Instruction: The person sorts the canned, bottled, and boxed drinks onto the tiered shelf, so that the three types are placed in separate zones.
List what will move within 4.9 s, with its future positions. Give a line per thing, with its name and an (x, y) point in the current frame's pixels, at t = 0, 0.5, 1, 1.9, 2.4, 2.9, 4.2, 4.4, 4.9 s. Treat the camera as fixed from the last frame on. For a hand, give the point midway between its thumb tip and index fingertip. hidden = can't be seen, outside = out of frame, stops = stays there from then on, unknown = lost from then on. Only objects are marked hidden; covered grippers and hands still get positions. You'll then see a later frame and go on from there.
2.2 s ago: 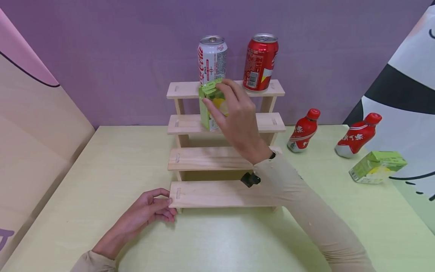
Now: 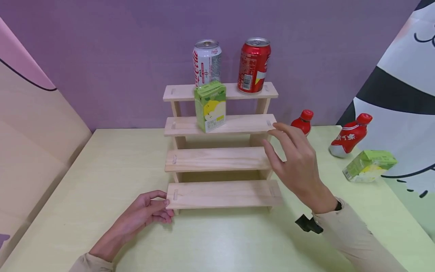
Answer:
green juice box: (369, 166) (369, 166) (369, 166) (369, 166) (367, 165) (368, 166) (361, 161) (358, 160) (349, 156)
right hand: (273, 137) (295, 148) (325, 153) (379, 156) (383, 160) (380, 161) (380, 157) (375, 156) (366, 150)

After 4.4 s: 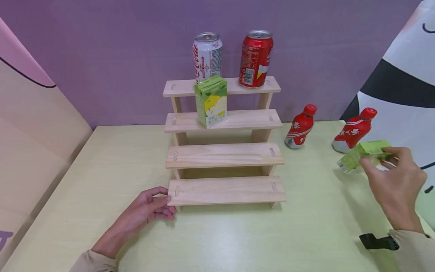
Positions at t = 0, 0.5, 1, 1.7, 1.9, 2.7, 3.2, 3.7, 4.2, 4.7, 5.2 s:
green juice box: (364, 156) (355, 152) (348, 142) (341, 131) (334, 126) (301, 107) (280, 100) (263, 98) stops
right hand: (380, 151) (370, 146) (361, 137) (353, 126) (348, 122) (312, 101) (288, 93) (272, 90) (267, 93) (271, 95) (285, 98)

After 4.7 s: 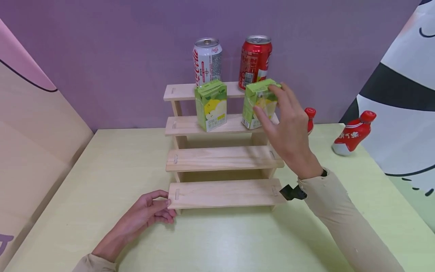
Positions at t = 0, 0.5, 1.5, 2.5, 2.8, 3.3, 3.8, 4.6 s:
small red bottle: (309, 123) (309, 123) (309, 123) (309, 123) (297, 130) (297, 130) (296, 130) (298, 133)
right hand: (270, 98) (284, 102) (300, 118) (306, 122) (305, 122) (305, 123) (305, 122) (308, 124)

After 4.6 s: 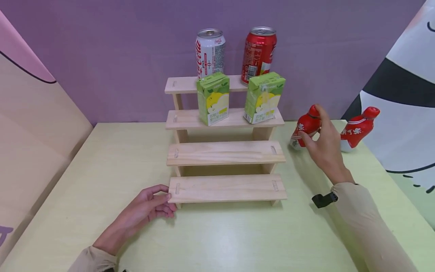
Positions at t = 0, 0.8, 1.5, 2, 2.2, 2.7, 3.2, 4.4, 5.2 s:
small red bottle: (306, 127) (306, 121) (311, 116) (314, 113) (313, 114) (308, 117) (291, 120) (239, 129) (212, 130)
right hand: (311, 120) (311, 116) (318, 112) (321, 111) (320, 111) (314, 116) (298, 120) (246, 127) (219, 125)

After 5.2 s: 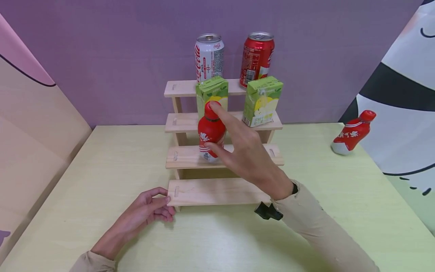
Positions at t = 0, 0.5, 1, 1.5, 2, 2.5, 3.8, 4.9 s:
right hand: (218, 128) (215, 128) (217, 129) (230, 140) (251, 143) (283, 134) (349, 115) (358, 123)

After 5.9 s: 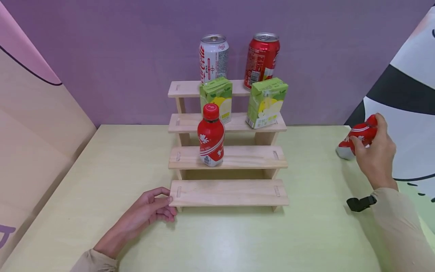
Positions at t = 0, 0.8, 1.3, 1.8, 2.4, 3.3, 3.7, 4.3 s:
small red bottle: (358, 138) (356, 135) (351, 134) (345, 132) (339, 131) (339, 130) (327, 130) (303, 132)
right hand: (366, 127) (364, 126) (356, 124) (350, 124) (344, 124) (341, 125) (333, 125) (309, 127)

